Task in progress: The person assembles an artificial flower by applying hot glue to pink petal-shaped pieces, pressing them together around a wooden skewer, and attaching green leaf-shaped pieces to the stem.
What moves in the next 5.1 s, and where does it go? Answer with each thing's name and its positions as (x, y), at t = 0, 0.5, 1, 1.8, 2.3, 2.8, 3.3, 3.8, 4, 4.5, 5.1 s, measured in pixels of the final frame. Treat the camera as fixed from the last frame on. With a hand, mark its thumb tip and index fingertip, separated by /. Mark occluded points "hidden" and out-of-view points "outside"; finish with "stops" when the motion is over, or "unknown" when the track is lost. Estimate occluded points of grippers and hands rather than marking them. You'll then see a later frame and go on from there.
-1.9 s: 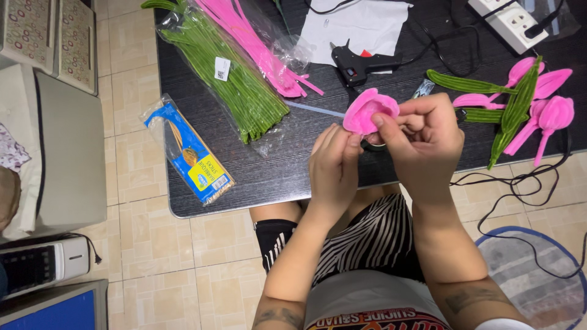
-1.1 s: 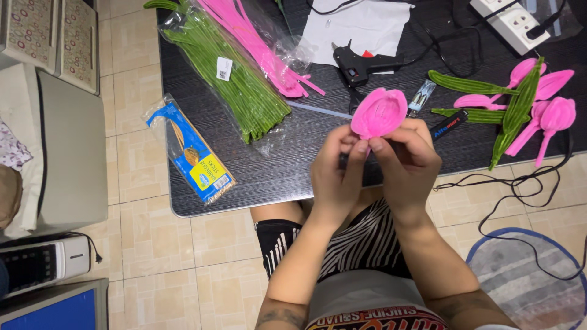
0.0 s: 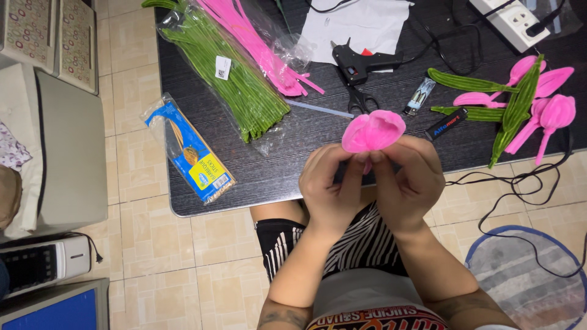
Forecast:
pink pipe-cleaner flower head: (372, 133) (372, 132) (361, 128) (340, 135) (358, 140) (354, 150) (347, 138) (359, 147) (359, 150) (363, 156) (367, 162)
left hand: (362, 151)/(360, 150) (364, 151)/(360, 150) (355, 147)/(347, 138) (340, 161)/(350, 163) (348, 161)/(364, 168) (331, 144)/(366, 148) (333, 146)/(346, 125) (339, 155)/(355, 132) (342, 160)/(358, 142) (357, 171)/(368, 162) (363, 179)/(369, 167)
right hand: (376, 150)/(383, 146) (376, 149)/(382, 145) (371, 151)/(373, 146) (413, 131)/(410, 138) (369, 147)/(353, 115) (354, 147)/(342, 138) (363, 154)/(354, 131) (378, 160)/(360, 141) (380, 162)/(364, 148) (383, 172)/(367, 156) (380, 183)/(371, 161)

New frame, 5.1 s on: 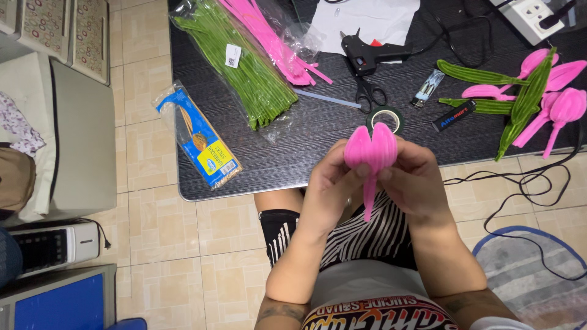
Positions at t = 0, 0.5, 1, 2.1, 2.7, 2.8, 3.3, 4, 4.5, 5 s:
pink pipe-cleaner flower head: (371, 151) (373, 155) (371, 155) (326, 149) (316, 152) (317, 152) (300, 140) (300, 140) (304, 143) (301, 157)
left hand: (367, 167)/(373, 155) (368, 171)/(375, 159) (367, 173)/(374, 159) (321, 167)/(318, 143) (314, 160)/(319, 152) (315, 159)/(320, 148) (283, 142)/(295, 125) (290, 145)/(298, 125) (294, 146)/(303, 125) (272, 150)/(282, 133)
right hand: (384, 172)/(375, 151) (385, 177)/(376, 157) (385, 178)/(377, 158) (343, 165)/(351, 128) (335, 167)/(339, 136) (334, 165)/(339, 135) (327, 164)/(328, 145) (316, 162)/(318, 151) (319, 164)/(322, 154) (321, 170)/(326, 165)

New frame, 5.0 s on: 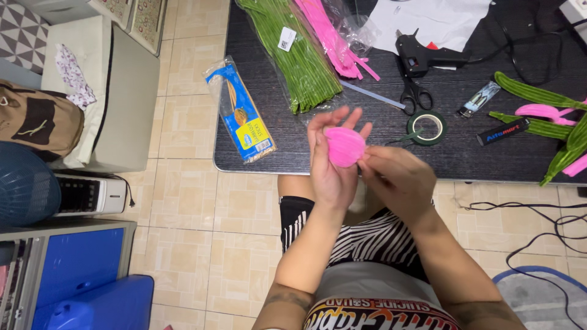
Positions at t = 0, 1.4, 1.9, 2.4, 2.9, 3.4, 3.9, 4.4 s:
pink pipe-cleaner flower head: (345, 147) (364, 157) (367, 159) (343, 151) (341, 151) (343, 152) (340, 154) (353, 162)
left hand: (318, 134)/(330, 120) (347, 133)/(366, 138) (350, 135)/(368, 141) (320, 124)/(339, 131) (316, 130)/(336, 132) (319, 136)/(338, 134) (313, 134)/(333, 135) (332, 144)/(352, 145)
right hand: (362, 163)/(368, 159) (378, 161)/(369, 154) (379, 162)/(369, 150) (385, 149)/(381, 146) (371, 158)/(376, 155) (349, 168)/(357, 161) (378, 154)/(385, 151) (366, 163)/(351, 154)

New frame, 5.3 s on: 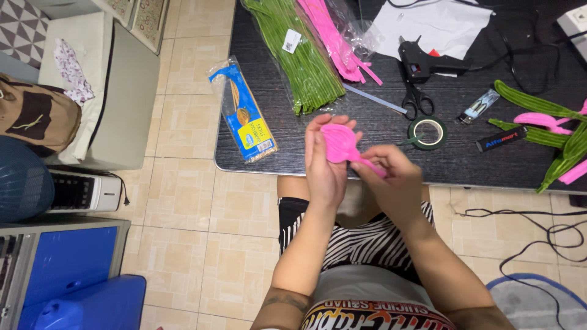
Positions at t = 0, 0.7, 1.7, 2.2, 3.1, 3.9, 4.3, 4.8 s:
pink pipe-cleaner flower head: (340, 145) (308, 177) (230, 203) (244, 171) (277, 162) (326, 149) (330, 148) (341, 133)
packet of bamboo skewers: (242, 110) (242, 110) (247, 87) (261, 98) stops
single wooden skewer: hidden hidden hidden hidden (385, 133) (361, 168) (358, 171) (361, 166)
left hand: (317, 137)/(329, 125) (289, 159)/(299, 158) (208, 192)/(214, 187) (228, 158)/(234, 153) (258, 146)/(263, 140) (314, 128)/(326, 130) (314, 127)/(326, 129) (350, 157)/(358, 139)
right hand: (352, 166)/(360, 154) (298, 131)/(293, 127) (254, 112)/(264, 102) (299, 142)/(294, 136) (445, 107)/(447, 109) (355, 168)/(363, 155) (353, 166)/(348, 155) (362, 163)/(356, 161)

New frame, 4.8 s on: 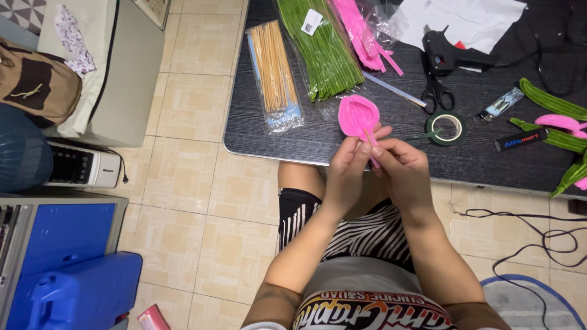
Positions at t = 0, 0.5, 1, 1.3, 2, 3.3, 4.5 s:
pink pipe-cleaner flower head: (359, 118) (342, 97) (387, 88) (398, 44) outside (388, 4) (379, 12)
single wooden skewer: (376, 153) (359, 143) (381, 133) (378, 115) (399, 73) (398, 43) (400, 73)
black hot glue gun: (449, 54) (449, 54) (460, 43) (461, 37) (452, 51) (464, 40) (467, 45)
left hand: (366, 142)/(375, 126) (352, 123)/(365, 120) (382, 122)/(394, 127) (389, 82)/(396, 88) (422, 48)/(405, 30) (409, 39)/(406, 34) (393, 37)/(406, 42)
right hand: (376, 150)/(370, 148) (465, 100)/(464, 89) (477, 60)/(483, 25) (471, 63)/(477, 26) (462, 73)/(466, 45) (456, 53)/(469, 35) (461, 60)/(457, 70)

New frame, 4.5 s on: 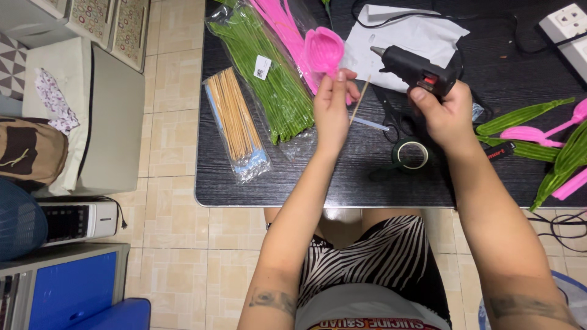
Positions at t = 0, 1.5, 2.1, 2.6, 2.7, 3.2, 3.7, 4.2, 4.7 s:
pink pipe-cleaner flower head: (324, 52) (354, 47) (355, 46) (354, 47) (354, 47) (355, 47) (350, 48) (317, 60) (293, 43)
black hot glue gun: (417, 71) (399, 86) (397, 85) (397, 86) (397, 85) (398, 87) (398, 90) (382, 60) (356, 51)
left hand: (342, 74)/(357, 75) (362, 84)/(361, 78) (365, 84)/(361, 75) (365, 84)/(363, 76) (364, 85)/(363, 77) (364, 86)/(362, 78) (364, 86)/(363, 82) (386, 94)/(361, 81) (377, 73)/(339, 60)
right hand: (412, 90)/(412, 97) (391, 99)/(403, 86) (390, 98)/(405, 94) (390, 99)/(400, 86) (391, 99)/(400, 86) (391, 101)/(407, 99) (392, 103)/(408, 102) (391, 87)/(408, 72) (372, 125)/(378, 126)

